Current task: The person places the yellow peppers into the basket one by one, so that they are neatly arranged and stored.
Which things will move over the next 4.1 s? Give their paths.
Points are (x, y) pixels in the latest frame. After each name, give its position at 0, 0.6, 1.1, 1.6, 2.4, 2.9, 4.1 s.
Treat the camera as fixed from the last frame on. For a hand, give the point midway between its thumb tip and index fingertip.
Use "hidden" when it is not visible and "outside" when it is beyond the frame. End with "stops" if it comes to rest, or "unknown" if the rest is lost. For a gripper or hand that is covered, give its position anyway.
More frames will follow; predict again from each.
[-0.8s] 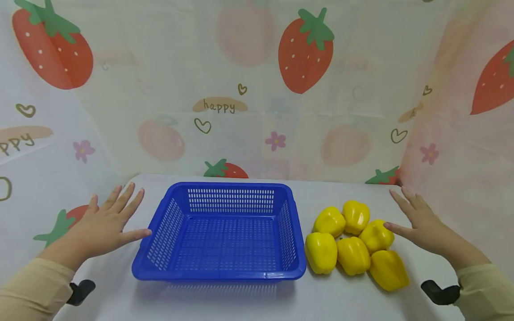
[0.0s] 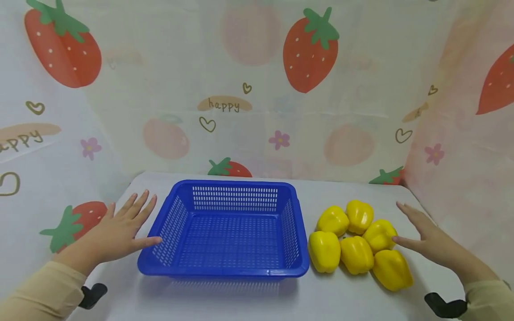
left hand: (163, 214) (170, 224) (173, 229) (174, 231) unknown
right hand: (381, 215) (383, 231) (381, 242) (380, 251) (378, 256) (380, 259) (381, 259)

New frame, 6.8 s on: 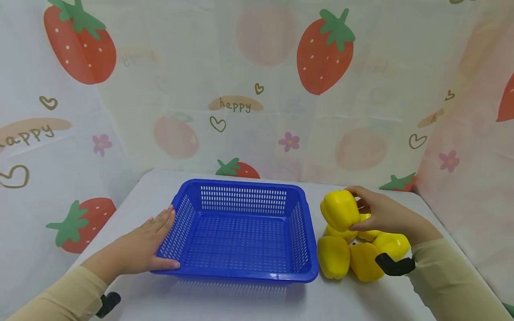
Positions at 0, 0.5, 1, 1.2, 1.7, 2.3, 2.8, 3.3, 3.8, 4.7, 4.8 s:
yellow bell pepper: (340, 210) (319, 207) (295, 204) (285, 206) (264, 207) (238, 214) (226, 213) (218, 215) (216, 218) (217, 223) (216, 224)
right hand: (335, 207) (315, 204) (291, 202) (282, 203) (262, 205) (238, 211) (228, 211) (221, 212) (219, 216) stops

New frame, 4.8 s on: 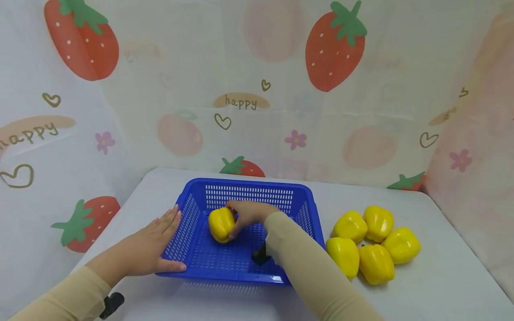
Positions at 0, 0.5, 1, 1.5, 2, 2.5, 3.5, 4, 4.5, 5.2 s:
yellow bell pepper: (222, 225) (222, 222) (222, 218) (222, 214) stops
right hand: (224, 218) (223, 217) (224, 214) (224, 212) (226, 208) (231, 201) (246, 187) (267, 181) (293, 177) (338, 194)

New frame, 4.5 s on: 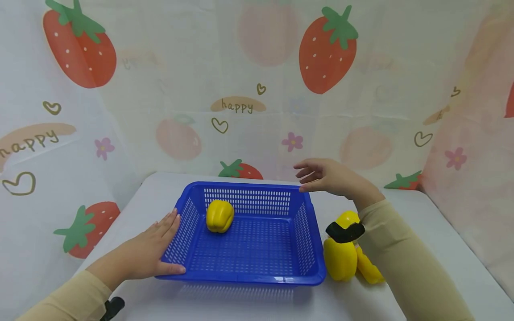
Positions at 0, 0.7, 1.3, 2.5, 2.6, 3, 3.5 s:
right hand: (290, 178) (335, 194) (352, 217) (360, 241) (360, 243) (363, 249) (365, 252)

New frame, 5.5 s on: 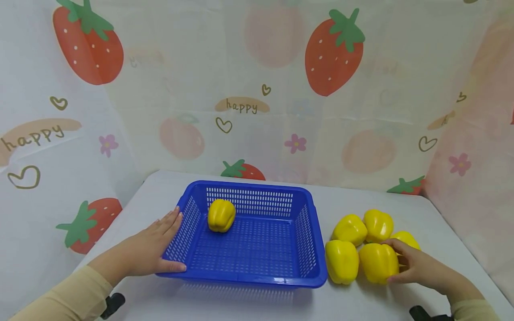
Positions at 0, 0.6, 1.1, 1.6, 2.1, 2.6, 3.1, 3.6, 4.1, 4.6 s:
yellow bell pepper: (379, 263) (378, 251) (370, 238) (359, 226) (343, 216) (330, 210) (314, 206) (296, 201) (277, 201) (261, 206)
right hand: (371, 253) (371, 242) (363, 231) (352, 220) (337, 211) (325, 206) (310, 202) (293, 198) (276, 198) (260, 204)

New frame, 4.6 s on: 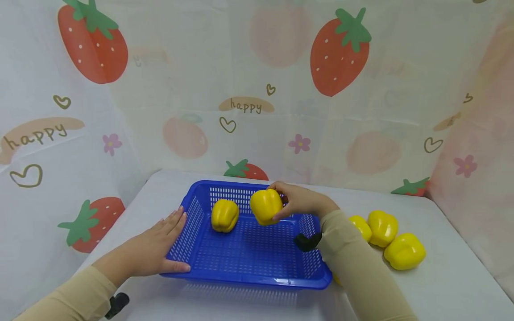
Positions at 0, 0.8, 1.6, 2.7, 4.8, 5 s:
yellow bell pepper: (266, 207) (253, 209) (254, 218) stops
right hand: (265, 204) (253, 205) (252, 213) (252, 217) (264, 195) (271, 193)

